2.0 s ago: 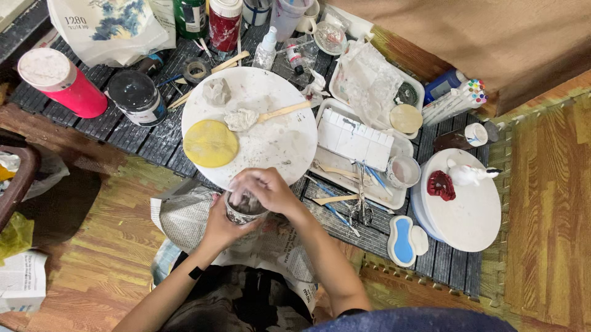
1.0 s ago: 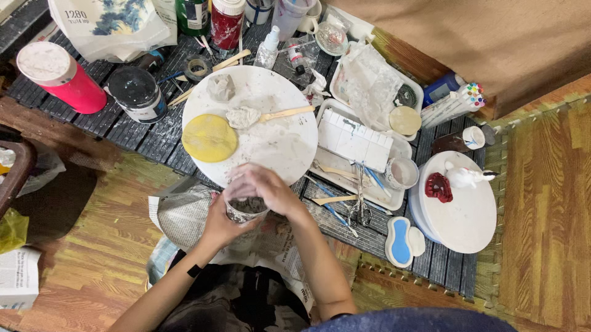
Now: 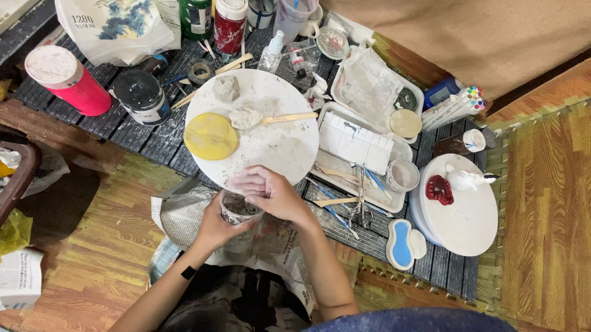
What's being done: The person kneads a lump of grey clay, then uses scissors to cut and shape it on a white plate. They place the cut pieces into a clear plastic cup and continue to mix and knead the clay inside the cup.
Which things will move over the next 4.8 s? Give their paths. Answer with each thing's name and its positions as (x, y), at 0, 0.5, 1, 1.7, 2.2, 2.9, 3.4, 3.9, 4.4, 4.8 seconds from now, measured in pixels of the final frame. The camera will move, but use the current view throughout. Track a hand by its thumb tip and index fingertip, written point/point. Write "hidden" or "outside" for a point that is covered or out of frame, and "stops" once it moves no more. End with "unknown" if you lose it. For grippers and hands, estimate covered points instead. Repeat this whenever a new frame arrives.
clear plastic cup with clay scraps: (240, 207) (223, 204) (216, 198) (227, 199) (233, 202) (216, 210) (238, 190) (278, 148) (291, 143) (291, 143)
left hand: (253, 222)/(241, 194) (237, 222)/(221, 188) (230, 216)/(218, 177) (236, 216)/(225, 182) (239, 222)/(229, 183) (223, 237)/(218, 187) (255, 223)/(243, 159) (304, 170)/(276, 118) (249, 220)/(251, 216) (243, 232)/(247, 213)
right hand: (245, 197)/(239, 174) (231, 172)/(226, 161) (228, 191)/(220, 189) (253, 180)/(247, 173) (272, 173)/(265, 159) (286, 191)/(293, 181) (304, 203)/(307, 202) (300, 235)/(298, 227) (276, 235)/(276, 223) (279, 241)/(284, 219)

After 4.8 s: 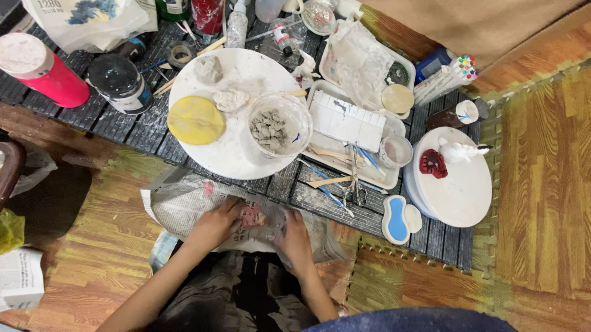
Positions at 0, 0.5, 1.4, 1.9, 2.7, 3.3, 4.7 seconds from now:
large newspaper sheet: (248, 221) (234, 220) (238, 216) (238, 212) (194, 269) (194, 269) (234, 223)
left hand: (239, 222)/(242, 203) (211, 202)/(209, 187) (231, 226)/(232, 220) (237, 234)/(237, 233) (171, 177)/(163, 179) (162, 138)/(161, 131) (219, 225)/(215, 222)
right hand: (276, 229)/(280, 206) (248, 233)/(247, 213) (263, 224)/(261, 220) (276, 217)/(274, 212) (209, 189)/(207, 183) (193, 141)/(190, 133) (267, 242)/(268, 240)

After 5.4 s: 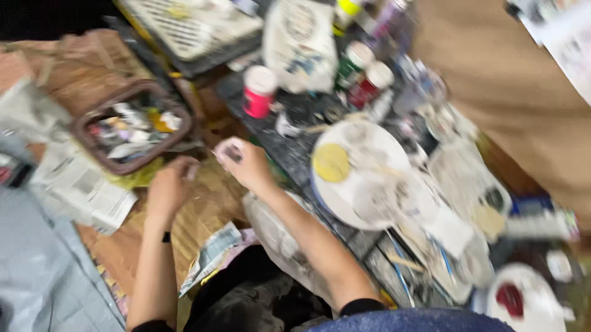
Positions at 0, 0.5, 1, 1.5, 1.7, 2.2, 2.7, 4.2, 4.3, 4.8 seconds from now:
clear plastic cup with clay scraps: (404, 196) (404, 196) (404, 196) (404, 196) (404, 196) (404, 196) (347, 153) (338, 182) (339, 174) (353, 157)
large newspaper sheet: (277, 235) (277, 235) (277, 220) (277, 230) (275, 232) (279, 241) stops
left hand: (195, 171)/(193, 164) (224, 168)/(212, 161) (216, 193)/(207, 181) (230, 208)/(220, 194) (242, 205)/(234, 192) (290, 223)/(288, 214) (334, 181)/(325, 137) (338, 196)/(331, 146) stops
right hand: (222, 156)/(222, 153) (258, 197)/(257, 191) (301, 256)/(297, 245) (274, 278)/(269, 274) (284, 263)/(276, 249) (331, 243)/(320, 228) (328, 178)/(356, 145) (319, 194)/(344, 157) (317, 193)/(345, 155) (324, 180)/(351, 149)

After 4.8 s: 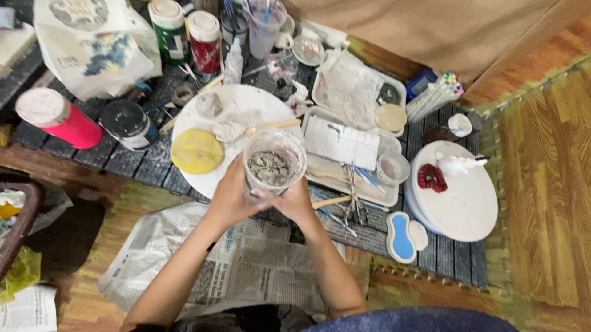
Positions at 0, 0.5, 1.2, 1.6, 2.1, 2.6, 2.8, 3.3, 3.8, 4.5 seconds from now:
clear plastic cup with clay scraps: (274, 161) (272, 165) (268, 168) (281, 169) (281, 169) (266, 168) (269, 170) (262, 172) (267, 177) (266, 177)
grey clay ball: (209, 105) (209, 105) (212, 90) (259, 156) (289, 169) (271, 158) (265, 163) (262, 173) stops
left hand: (271, 199)/(255, 153) (237, 146)/(233, 122) (225, 104)/(215, 79) (273, 176)/(248, 141) (291, 194)/(286, 155) (282, 193)/(260, 148) (279, 197)/(259, 152) (277, 199)/(258, 152) stops
right hand: (255, 191)/(274, 153) (253, 198)/(270, 161) (250, 201)/(259, 175) (304, 198)/(328, 167) (285, 182)/(299, 146) (271, 175)/(269, 146) (278, 164)/(277, 160) (273, 175)/(269, 171) (274, 166)/(278, 164) (280, 163)/(282, 163)

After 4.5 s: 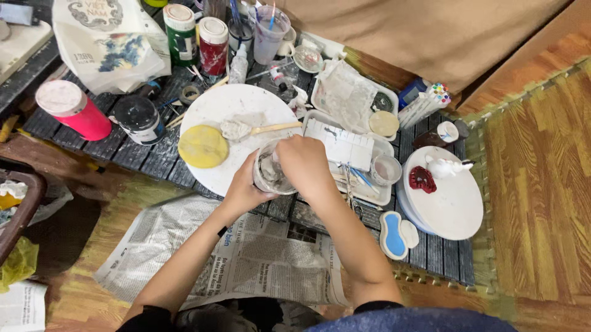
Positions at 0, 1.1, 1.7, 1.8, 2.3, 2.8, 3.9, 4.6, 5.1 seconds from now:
clear plastic cup with clay scraps: (272, 170) (279, 159) (268, 164) (268, 165) (276, 173) (280, 161) (272, 144) (299, 129) (299, 129)
grey clay ball: (271, 167) (273, 162) (271, 164) (270, 164) (279, 172) (294, 154) (346, 147) (342, 105) (334, 80)
whitish crumpled clay lump: (235, 130) (235, 130) (235, 130) (235, 130) (235, 130) (235, 130) (235, 130) (244, 122) (294, 83)
left hand: (282, 193)/(266, 148) (284, 184)/(264, 148) (283, 187)/(263, 152) (283, 188)/(263, 152) (282, 191)/(267, 155) (285, 189)/(265, 150) (264, 182)/(239, 135) (253, 137)/(247, 107) (297, 95)/(296, 57)
right hand: (286, 156)/(287, 156) (305, 161)/(313, 134) (279, 159)/(274, 155) (278, 160)/(274, 156) (289, 182)/(276, 159) (301, 169)/(309, 140) (359, 147)/(347, 146) (355, 99)/(355, 101) (322, 87)/(320, 84)

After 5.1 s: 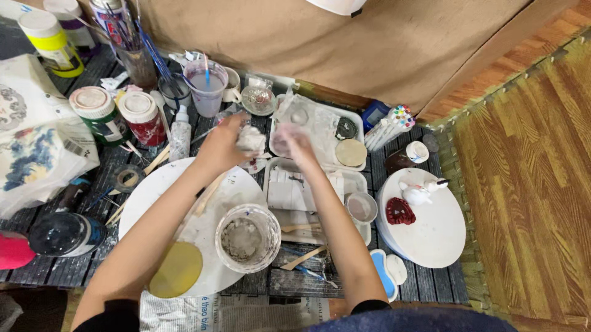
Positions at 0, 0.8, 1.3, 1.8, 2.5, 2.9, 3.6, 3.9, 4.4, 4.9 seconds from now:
clear plastic cup with clay scraps: (248, 238) (248, 238) (245, 233) (248, 202) (223, 215) (216, 231) (233, 245) (235, 243) (214, 239) (200, 253)
whitish crumpled clay lump: (250, 139) (316, 125) stops
round yellow sponge: (176, 269) (177, 255) (150, 254) (133, 225) (113, 193) stops
left hand: (255, 155)/(246, 114) (191, 273)/(171, 222) (153, 260)/(141, 234) (133, 198)/(125, 186) (176, 229)/(170, 223) (212, 230)/(207, 203) (243, 242)/(225, 211) (243, 242)/(221, 210) (240, 254)/(200, 209) (222, 261)/(197, 227)
right hand: (285, 132)/(282, 126) (287, 170)/(283, 166) (241, 249)/(260, 199) (242, 225)/(266, 188) (219, 227)/(235, 202) (217, 233)/(229, 205) (224, 243)/(227, 210) (219, 244)/(220, 211) (220, 268)/(223, 225) (214, 268)/(220, 229)

